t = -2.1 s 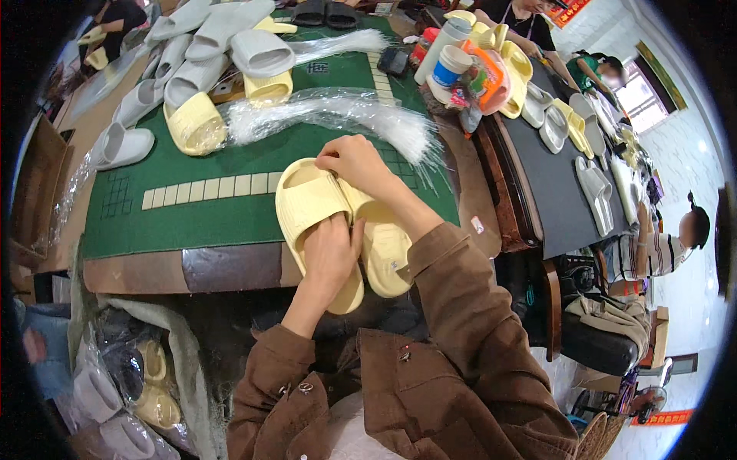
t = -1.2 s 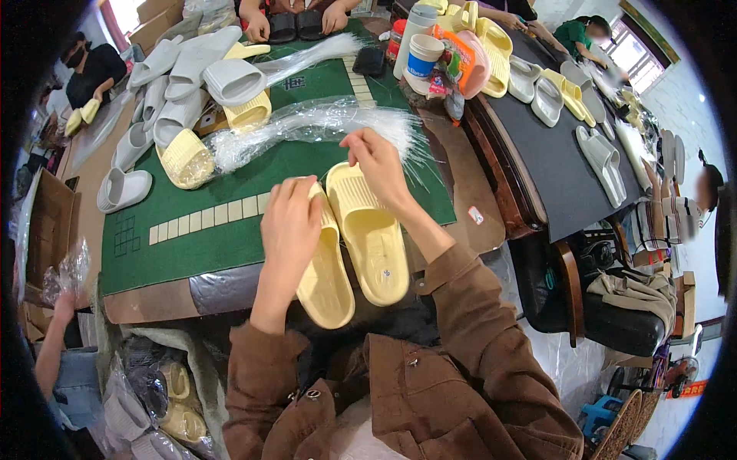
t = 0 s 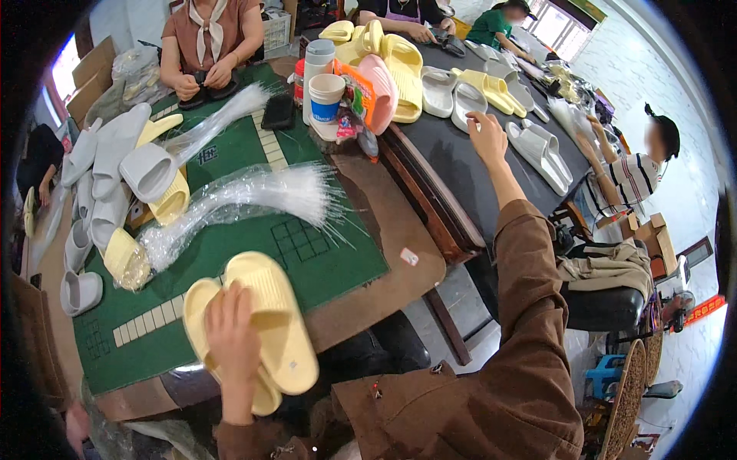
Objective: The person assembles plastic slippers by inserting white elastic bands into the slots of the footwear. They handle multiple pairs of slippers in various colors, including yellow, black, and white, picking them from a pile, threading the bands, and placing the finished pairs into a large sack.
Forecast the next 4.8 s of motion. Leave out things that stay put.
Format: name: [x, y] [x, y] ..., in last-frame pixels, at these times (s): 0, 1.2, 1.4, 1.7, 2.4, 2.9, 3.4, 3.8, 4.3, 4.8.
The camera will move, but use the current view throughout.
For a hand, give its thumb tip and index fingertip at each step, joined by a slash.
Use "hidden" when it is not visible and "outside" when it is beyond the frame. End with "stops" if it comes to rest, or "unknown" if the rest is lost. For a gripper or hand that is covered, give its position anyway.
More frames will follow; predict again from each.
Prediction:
yellow slipper (left foot): [219, 343] [90, 372] [97, 381] [96, 393] stops
yellow slipper (right foot): [276, 322] [107, 362] [107, 354] [103, 370] stops
light gray slipper (left foot): [438, 92] [458, 152] [399, 207] [251, 315] [256, 327] [256, 333] [256, 333] [256, 333] [254, 334] [247, 337]
light gray slipper (right foot): [468, 106] [498, 179] [455, 222] [307, 308] [304, 311] stops
thin white plastic band: hidden hidden hidden hidden hidden [229, 237] [231, 239] [225, 250] [235, 262] [240, 323]
left hand: [239, 321]/[239, 291] [92, 369]/[79, 348] [89, 354]/[76, 333] [165, 318]/[161, 294] [237, 264]/[234, 254] [232, 246]/[222, 233] [225, 239]/[224, 240] [216, 236]/[215, 238] [240, 270]/[217, 241] [221, 294]/[221, 279]
right hand: [472, 120]/[470, 115] [477, 146]/[477, 145] [435, 206]/[429, 186] [282, 317]/[271, 293] [260, 243]/[254, 235] [240, 230]/[244, 229] [237, 241]/[242, 240] [230, 245]/[234, 242] [231, 232]/[226, 212] [264, 321]/[247, 316]

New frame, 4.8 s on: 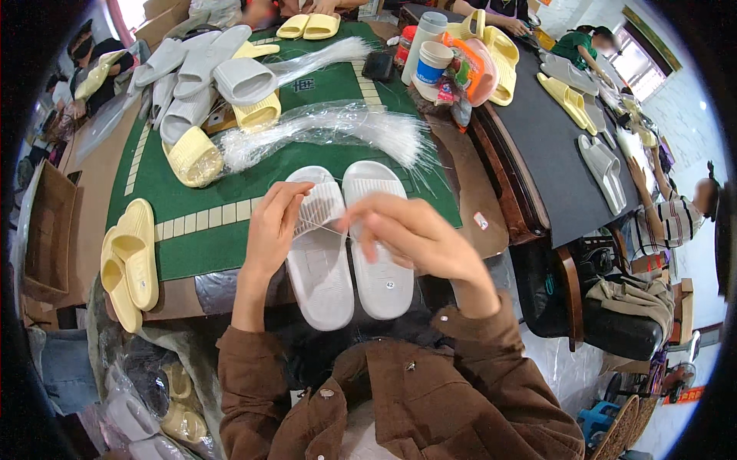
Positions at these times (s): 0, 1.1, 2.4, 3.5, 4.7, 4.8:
light gray slipper (left foot): [319, 247] [315, 246] [119, 270] [125, 275] stops
light gray slipper (right foot): [380, 239] [377, 240] [152, 264] [153, 258] stops
light gray slipper (left foot): [600, 176] [600, 176] [599, 174] [366, 224] [306, 238] [307, 239]
light gray slipper (right foot): [610, 170] [610, 170] [611, 184] [442, 229] [361, 226] [362, 227]
thin white plastic band: [322, 227] [382, 228] hidden hidden hidden hidden
left hand: [305, 200]/[308, 186] [344, 228]/[360, 200] [129, 254]/[120, 234] [254, 240]/[253, 214] [279, 228]/[299, 190] [279, 229]/[298, 191]
right hand: [365, 217]/[343, 214] [472, 199]/[454, 193] [591, 174]/[594, 181] [358, 243]/[357, 242] [383, 213]/[383, 178] [382, 213]/[382, 178]

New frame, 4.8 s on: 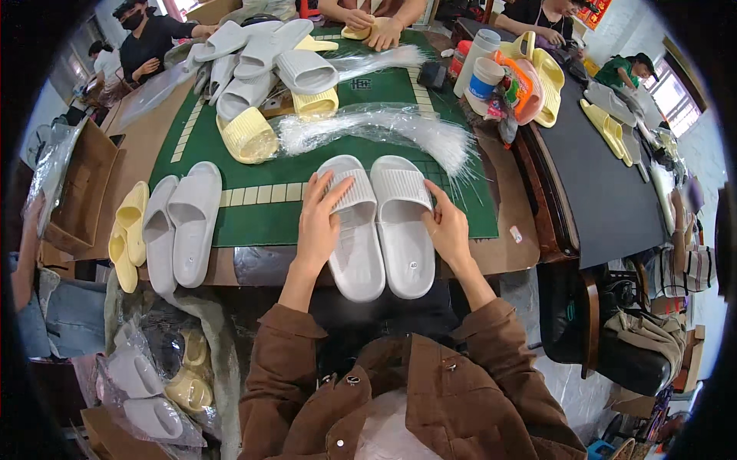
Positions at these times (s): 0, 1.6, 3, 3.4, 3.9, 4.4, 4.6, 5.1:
light gray slipper (left foot): [351, 228] [320, 235] stops
light gray slipper (right foot): [404, 225] [359, 232] stops
gray-green woven sack: [179, 362] [179, 362] [179, 368] [173, 377] [159, 383] [173, 388] [176, 393] [167, 394]
bagged pair of light gray slippers: hidden [129, 349] [129, 349] [129, 349] [104, 342] [269, 352] [228, 376] [252, 357]
left hand: [326, 215]/[350, 181] [345, 292]/[352, 280] [257, 363]/[234, 364] [270, 366]/[267, 369] [302, 371]/[294, 374] [308, 375]/[295, 368] [310, 373]/[302, 370] [304, 369]/[295, 364]
right hand: [426, 214]/[430, 181] [428, 246]/[412, 238] [439, 228]/[393, 257] [352, 84]/[339, 75] [128, 366]/[103, 354] [277, 352]/[273, 355] [224, 392]/[227, 393] [280, 357]/[274, 359]

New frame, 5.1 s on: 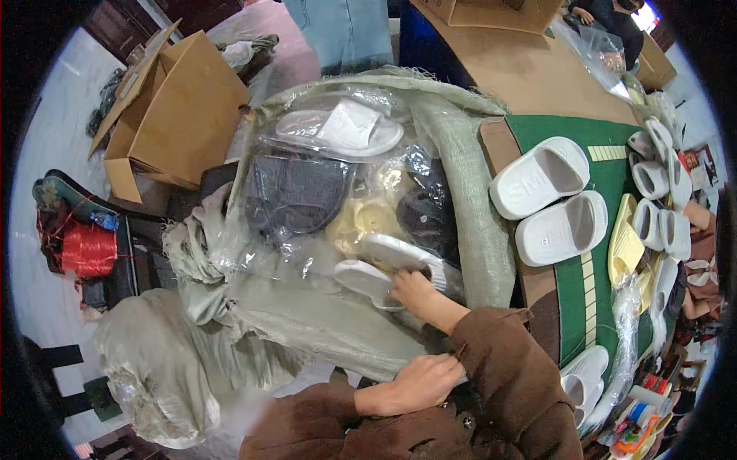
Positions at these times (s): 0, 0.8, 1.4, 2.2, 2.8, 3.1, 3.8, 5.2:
gray-green woven sack: [357, 230] [405, 226] [439, 221] [505, 242] [475, 258] [464, 237] [456, 262] [514, 291]
bagged pair of light gray slippers: [391, 270] [406, 283] [406, 283] [406, 283] [406, 283] [431, 292] [417, 287] hidden
bagged pair of yellow slippers: [368, 216] [368, 216] [377, 214] [391, 212] [425, 240] [468, 245] [441, 252] [429, 279]
left hand: [448, 385]/[450, 374] [416, 250]/[433, 184] [382, 271]/[402, 236] [436, 270]/[453, 253] [403, 235]/[398, 203] [415, 318]/[435, 271] [400, 277]/[427, 231] [545, 357]/[558, 358]
right hand: [403, 303]/[396, 294] [513, 315]/[524, 291] [429, 296]/[430, 294] [486, 339]/[484, 330] [506, 337]/[500, 300] [508, 335]/[497, 294] [527, 328]/[525, 301] [567, 427]/[574, 420]

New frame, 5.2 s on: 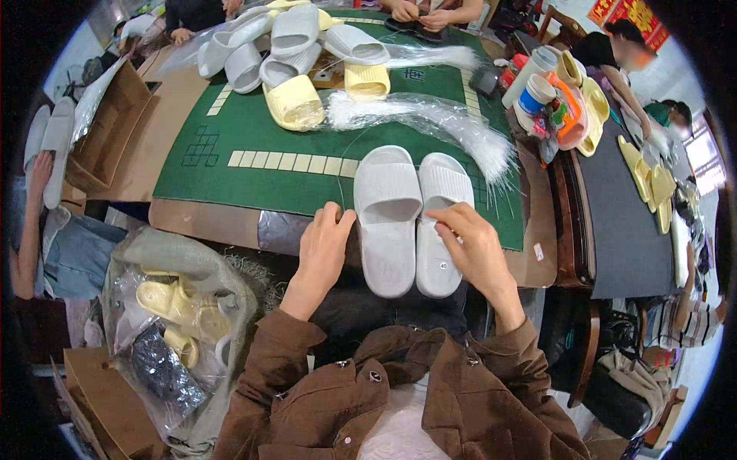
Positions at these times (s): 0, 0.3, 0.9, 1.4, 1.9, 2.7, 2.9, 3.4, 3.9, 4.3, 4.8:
stack of clear plastic bags: hidden hidden hidden hidden hidden [562, 14] [562, 14] [562, 14] [562, 14] [562, 14] [636, 284]
thin white plastic band: [341, 198] [332, 194] [303, 272] [421, 209] [409, 155] [412, 156] [415, 152] [415, 159] [414, 143] hidden hidden
left hand: [338, 232]/[347, 216] [335, 232]/[339, 225] [386, 263]/[389, 251] [414, 215]/[416, 207] [405, 158]/[408, 146] [403, 153]/[403, 148] [404, 157]/[401, 157] [403, 165]/[403, 167] [401, 151]/[403, 151] [399, 145]/[404, 128] [574, 243]/[587, 235]
right hand: [441, 227]/[435, 215] [425, 253]/[417, 241] [399, 256]/[384, 224] [433, 149]/[431, 149] [413, 163]/[413, 158] [428, 159]/[430, 157] [428, 146]/[427, 143] [519, 76]/[502, 75] [430, 154]/[426, 144] [606, 288]/[599, 264] [608, 351]/[606, 339]

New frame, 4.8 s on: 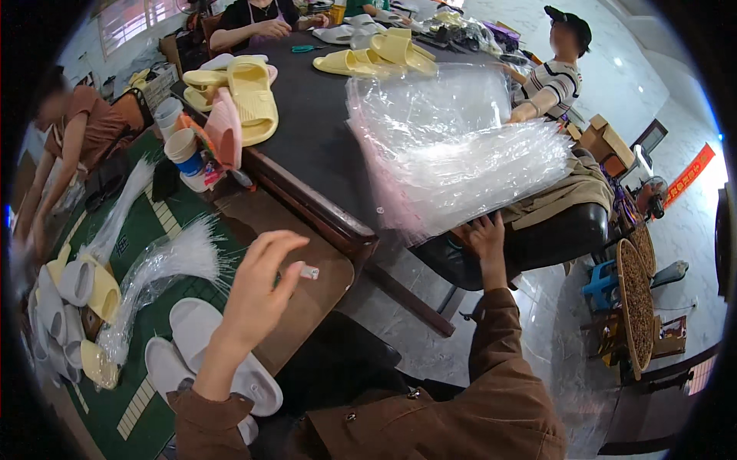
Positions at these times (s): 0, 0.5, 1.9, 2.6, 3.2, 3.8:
light gray slipper (left foot): [179, 379] [179, 379] [179, 379] [179, 379] [179, 379] [200, 394]
stack of clear plastic bags: [455, 149] [469, 125] hidden outside hidden hidden
left hand: [299, 263]/[304, 237] [485, 201]/[448, 130] unknown
right hand: [502, 211]/[489, 207] [489, 193]/[475, 188] [92, 417]/[98, 432] [102, 393]/[105, 401] [215, 176]/[210, 165] [237, 337]/[207, 309]

